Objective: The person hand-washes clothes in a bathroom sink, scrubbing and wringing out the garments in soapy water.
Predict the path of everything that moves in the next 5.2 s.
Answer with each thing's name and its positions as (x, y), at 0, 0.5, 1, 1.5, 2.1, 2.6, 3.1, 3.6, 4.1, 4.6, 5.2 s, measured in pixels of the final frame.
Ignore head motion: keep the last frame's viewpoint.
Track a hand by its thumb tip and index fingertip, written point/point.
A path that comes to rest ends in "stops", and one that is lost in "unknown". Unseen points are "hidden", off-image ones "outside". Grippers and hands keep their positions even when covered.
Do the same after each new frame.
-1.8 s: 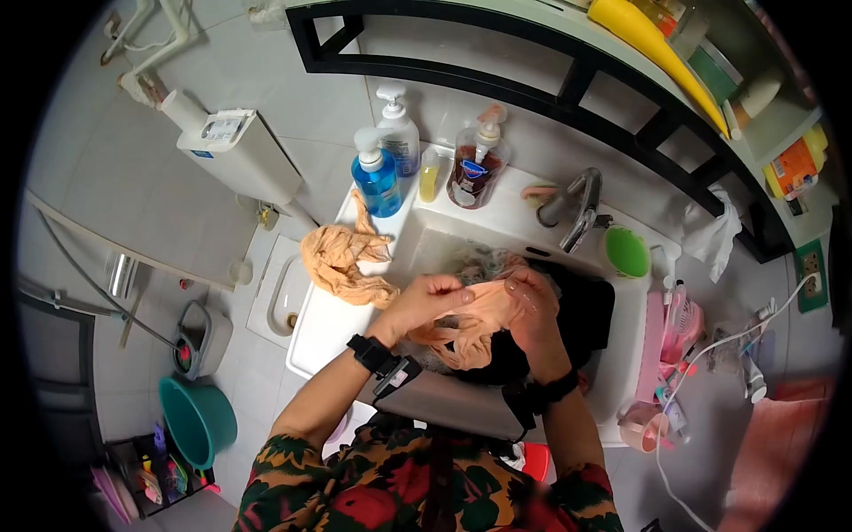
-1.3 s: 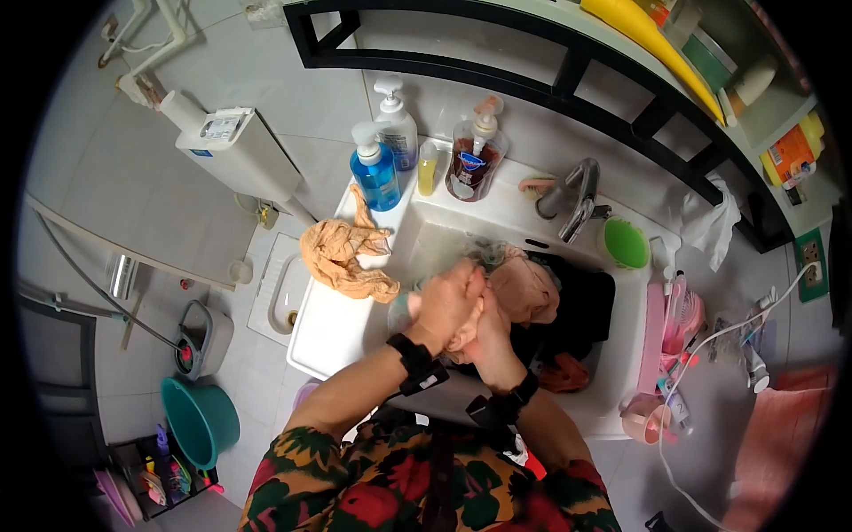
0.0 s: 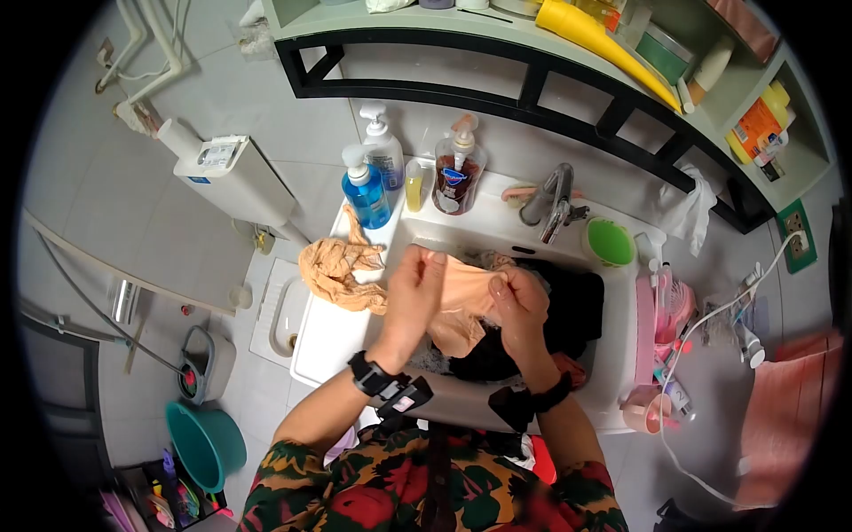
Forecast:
peach underwear: (461, 301) (472, 316) (446, 299) (444, 293) (466, 291) (489, 291) (452, 268) (447, 285) (474, 317) (478, 329) (461, 325)
left hand: (443, 257)/(440, 265) (490, 298)/(476, 299) (452, 315)/(455, 303) (484, 295)/(474, 294) (457, 245)/(443, 254) (494, 288)/(491, 279) (446, 289)/(446, 262) (438, 266)/(446, 271) (464, 297)/(488, 295) (473, 301)/(485, 293) (476, 338)/(468, 312)
right hand: (494, 279)/(491, 282) (492, 280)/(477, 280) (460, 333)/(466, 322) (493, 274)/(489, 278) (498, 268)/(490, 265) (491, 283)/(484, 278) (465, 295)/(479, 259) (455, 294)/(449, 280) (498, 284)/(490, 270) (479, 300)/(486, 282) (451, 295)/(445, 279)

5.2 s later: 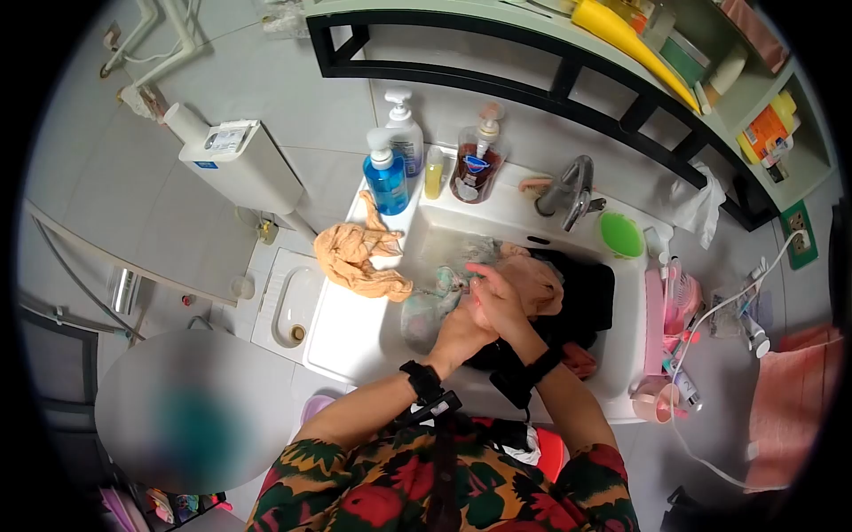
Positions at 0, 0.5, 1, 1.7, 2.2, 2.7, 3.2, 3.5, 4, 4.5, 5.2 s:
peach underwear: (479, 313) (451, 309) (351, 253) (368, 246) (352, 258) stops
pale pink bra: (532, 283) (532, 283) (532, 283) (507, 286) (480, 286) (478, 280) (472, 276) (461, 264) (474, 251) (473, 263) (464, 272)
left hand: (497, 325)/(488, 300) (464, 323)/(447, 301) (323, 224)/(320, 207) (375, 247)/(367, 206) (463, 276)/(450, 251) (468, 299)/(476, 271) (466, 272)/(463, 260) (470, 241)/(473, 243) (461, 241)/(464, 235) (479, 314)/(481, 272) (461, 265)/(472, 257)
right hand: (473, 281)/(467, 265) (450, 275)/(449, 274) (389, 280)/(391, 266) (519, 271)/(526, 268) (523, 275)/(521, 269) (490, 305)/(496, 283) (496, 311)/(505, 270) (483, 316)/(504, 264) (578, 254)/(570, 245) (503, 299)/(512, 262) (489, 293)/(496, 264)

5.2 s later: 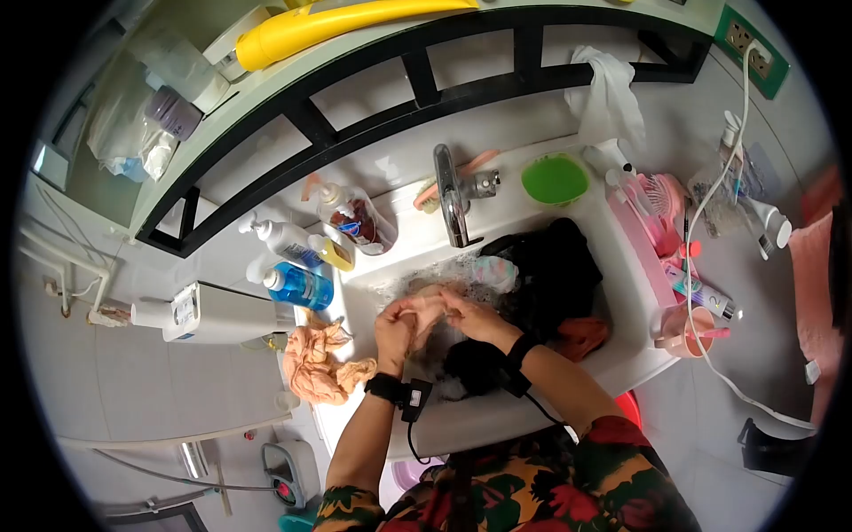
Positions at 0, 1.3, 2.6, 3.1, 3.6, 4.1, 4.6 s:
pale pink bra: (426, 309) (462, 290) (437, 328) (451, 337) (429, 298) (395, 316) (424, 309)
left hand: (408, 314)/(415, 300) (453, 307)/(449, 293) (418, 310)/(421, 314) (433, 317)/(429, 323) (364, 281)/(373, 286) (287, 284)/(301, 276) (422, 326)/(401, 308)
right hand: (450, 324)/(443, 291) (481, 307)/(477, 287) (440, 310)/(439, 298) (448, 310)/(448, 309) (476, 305)/(477, 292) (459, 276)/(453, 278) (441, 316)/(446, 302)

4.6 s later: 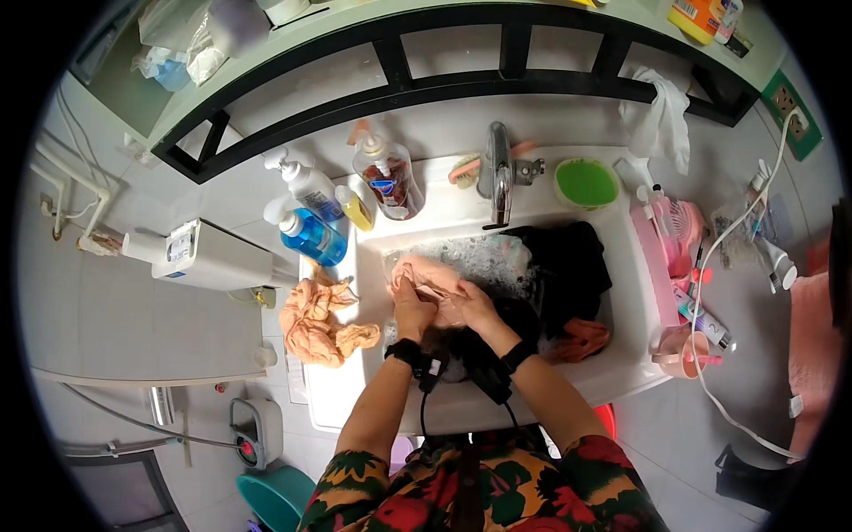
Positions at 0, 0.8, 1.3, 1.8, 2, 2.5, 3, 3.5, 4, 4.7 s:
pale pink bra: (434, 285) (454, 280) (464, 299) (439, 273) (440, 276) (445, 319) (473, 313) (459, 320) (473, 303) (472, 355)
left hand: (429, 301)/(410, 280) (442, 276)/(424, 252) (447, 260)/(432, 253) (449, 299)/(445, 270) (447, 299)/(446, 270) (410, 279)/(427, 274) (444, 298)/(448, 289) (429, 292)/(439, 284) (478, 323)/(475, 326) (500, 391)/(505, 382)
right hand: (451, 294)/(457, 281) (482, 281)/(497, 262) (480, 279)/(477, 275) (467, 304)/(470, 278) (468, 301)/(476, 286) (468, 326)/(456, 313) (498, 284)/(473, 276) (466, 291)/(465, 287) (469, 280)/(465, 286) (443, 347)/(442, 345)

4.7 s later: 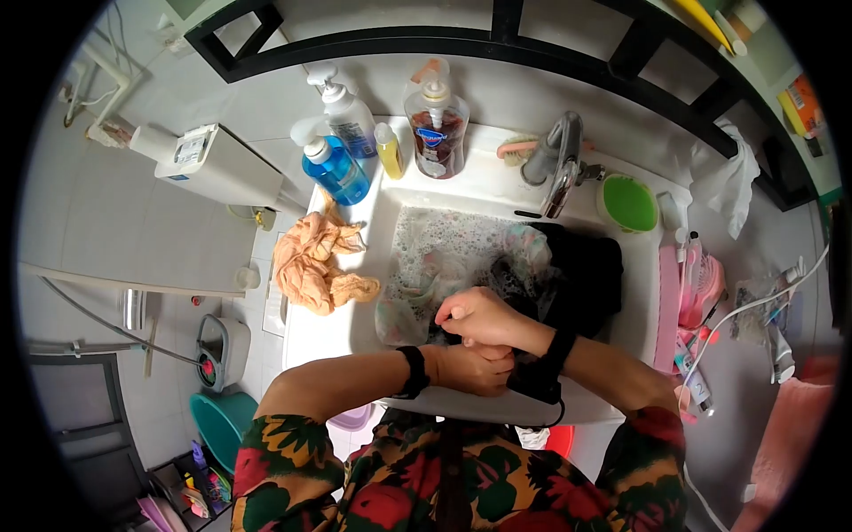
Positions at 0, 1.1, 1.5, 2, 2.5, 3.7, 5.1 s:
pale pink bra: (471, 340) (259, 319) (282, 352) (335, 373) (474, 272) (474, 259) (478, 292)
left hand: (488, 384)/(495, 377) (211, 309)/(214, 279) (217, 305)/(229, 283) (205, 308)/(223, 280) (408, 299)/(411, 283) (447, 239)/(455, 227) (494, 264)/(487, 267)
right hand: (445, 325)/(444, 322) (323, 356)/(316, 304) (323, 360)/(328, 332) (455, 398)/(443, 344) (550, 290)/(548, 272) (488, 252)/(484, 245) (503, 256)/(484, 259)

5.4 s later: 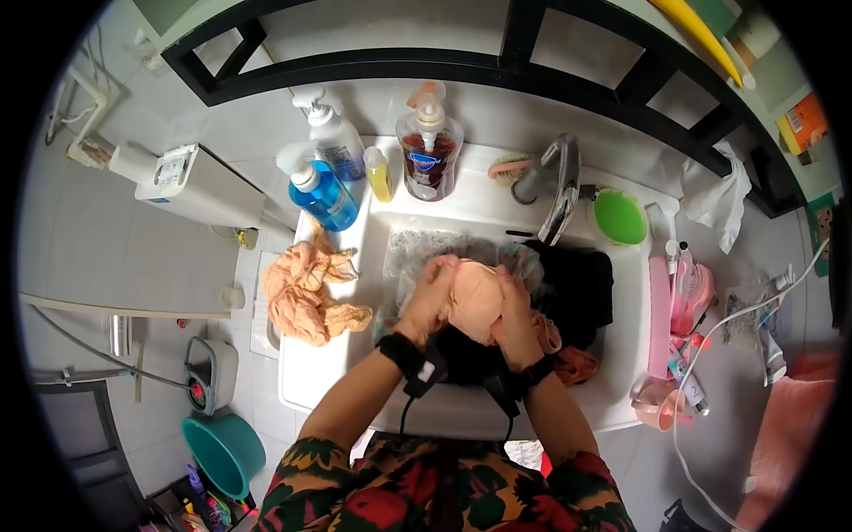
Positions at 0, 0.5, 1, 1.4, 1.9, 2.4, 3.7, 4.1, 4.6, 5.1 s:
pale pink bra: (477, 301) (483, 315) (490, 318) (472, 299) (494, 317) (453, 326) (445, 316) (456, 292) (449, 300) (468, 279)
left hand: (455, 260)/(458, 264) (489, 293)/(481, 297) (492, 298)/(479, 303) (429, 272)/(424, 257) (478, 311)/(487, 270) (520, 317)/(507, 311) (497, 316)/(488, 324) (443, 251)/(433, 249) (480, 281)/(474, 273) (454, 334)/(457, 283)
right hand: (507, 266)/(492, 268) (496, 283)/(492, 280) (491, 287)/(480, 290) (510, 292)/(520, 286) (515, 316)/(514, 294) (504, 294)/(498, 299) (493, 290)/(477, 304) (472, 281)/(486, 262) (496, 276)/(486, 280) (472, 317)/(479, 282)

